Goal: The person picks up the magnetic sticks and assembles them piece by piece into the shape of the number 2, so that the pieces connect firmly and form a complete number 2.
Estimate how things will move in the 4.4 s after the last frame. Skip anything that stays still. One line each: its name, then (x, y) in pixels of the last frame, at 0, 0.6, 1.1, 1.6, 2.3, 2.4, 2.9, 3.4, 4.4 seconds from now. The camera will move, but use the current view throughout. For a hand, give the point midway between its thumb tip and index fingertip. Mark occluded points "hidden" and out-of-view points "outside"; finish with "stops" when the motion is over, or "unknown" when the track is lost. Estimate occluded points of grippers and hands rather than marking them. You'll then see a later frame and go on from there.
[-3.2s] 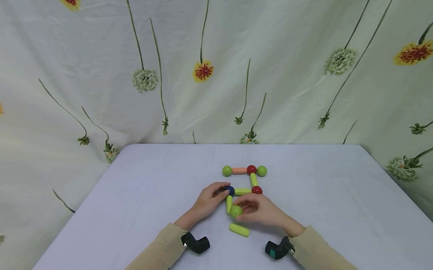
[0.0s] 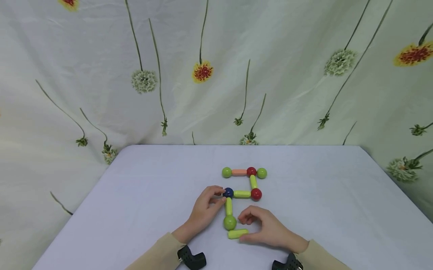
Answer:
lime green magnetic stick: (238, 234) (238, 234) (245, 229) (248, 227) (247, 225) (247, 224) (247, 224) (247, 224) (246, 217)
left hand: (218, 195) (221, 212) (223, 219) (223, 219) (223, 219) (223, 219) (223, 219) (223, 220) (223, 214)
right hand: (230, 227) (232, 232) (237, 228) (240, 226) (241, 223) (241, 223) (240, 223) (240, 222) (243, 207)

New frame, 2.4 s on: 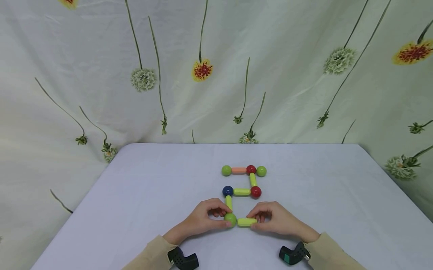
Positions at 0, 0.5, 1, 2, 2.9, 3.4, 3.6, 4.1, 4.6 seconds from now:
lime green magnetic stick: (247, 222) (247, 221) (247, 221) (246, 215) stops
right hand: (240, 221) (240, 220) (240, 220) (242, 205) (255, 186) (257, 181) (257, 178) (255, 173) (254, 170)

